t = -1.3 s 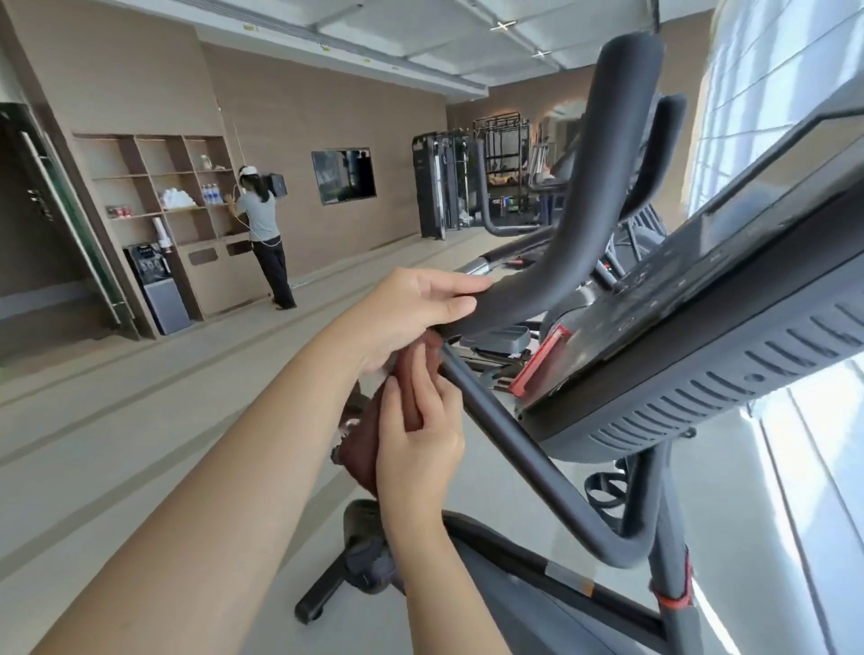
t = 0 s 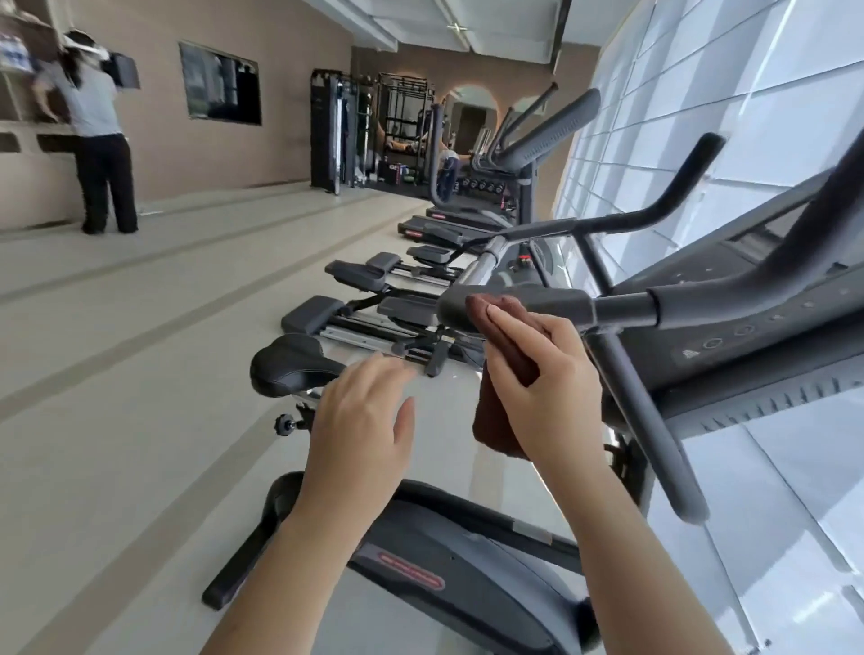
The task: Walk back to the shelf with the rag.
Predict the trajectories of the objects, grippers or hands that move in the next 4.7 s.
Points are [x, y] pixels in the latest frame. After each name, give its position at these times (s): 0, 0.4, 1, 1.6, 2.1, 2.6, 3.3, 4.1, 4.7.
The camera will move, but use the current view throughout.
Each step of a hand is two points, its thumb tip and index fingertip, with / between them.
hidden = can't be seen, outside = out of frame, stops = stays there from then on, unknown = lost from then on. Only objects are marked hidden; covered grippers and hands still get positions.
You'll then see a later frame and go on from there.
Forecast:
dark brown rag: [499, 375] [296, 379] [133, 314] outside outside outside outside outside outside
left hand: [401, 404]/[406, 375] [226, 409]/[234, 388] [69, 351]/[68, 335] outside outside outside outside outside outside
right hand: [491, 349]/[488, 303] [281, 368]/[271, 333] [119, 307]/[102, 286] outside outside outside outside outside outside

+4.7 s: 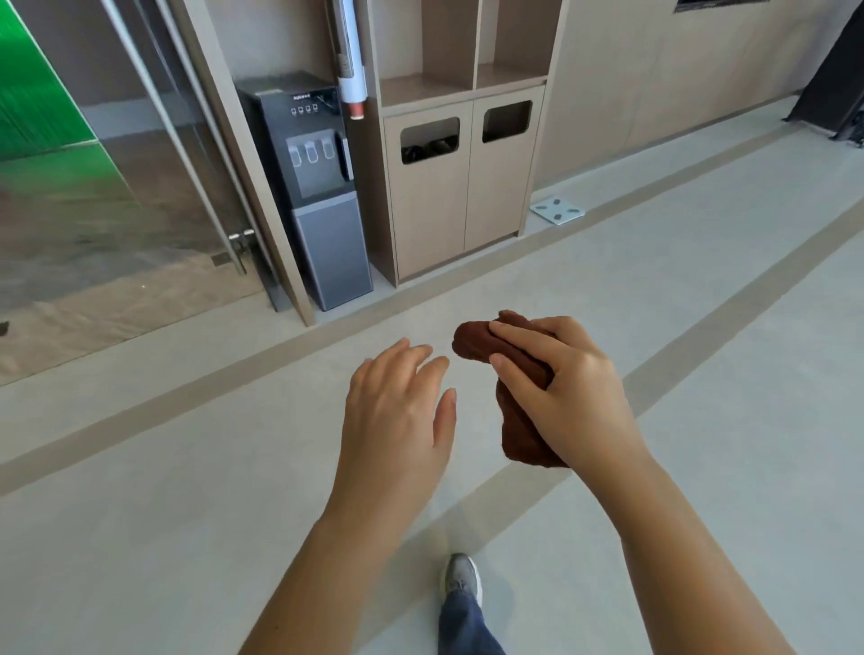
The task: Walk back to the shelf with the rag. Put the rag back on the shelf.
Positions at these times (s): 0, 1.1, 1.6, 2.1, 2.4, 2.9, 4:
dark brown rag: [516, 386] [343, 66] [348, 23] outside outside outside outside
left hand: [442, 404]/[435, 374] [313, 73]/[309, 63] [326, 32]/[321, 23] outside outside outside outside
right hand: [495, 358]/[491, 323] [333, 56]/[329, 44] [338, 15]/[334, 4] outside outside outside outside

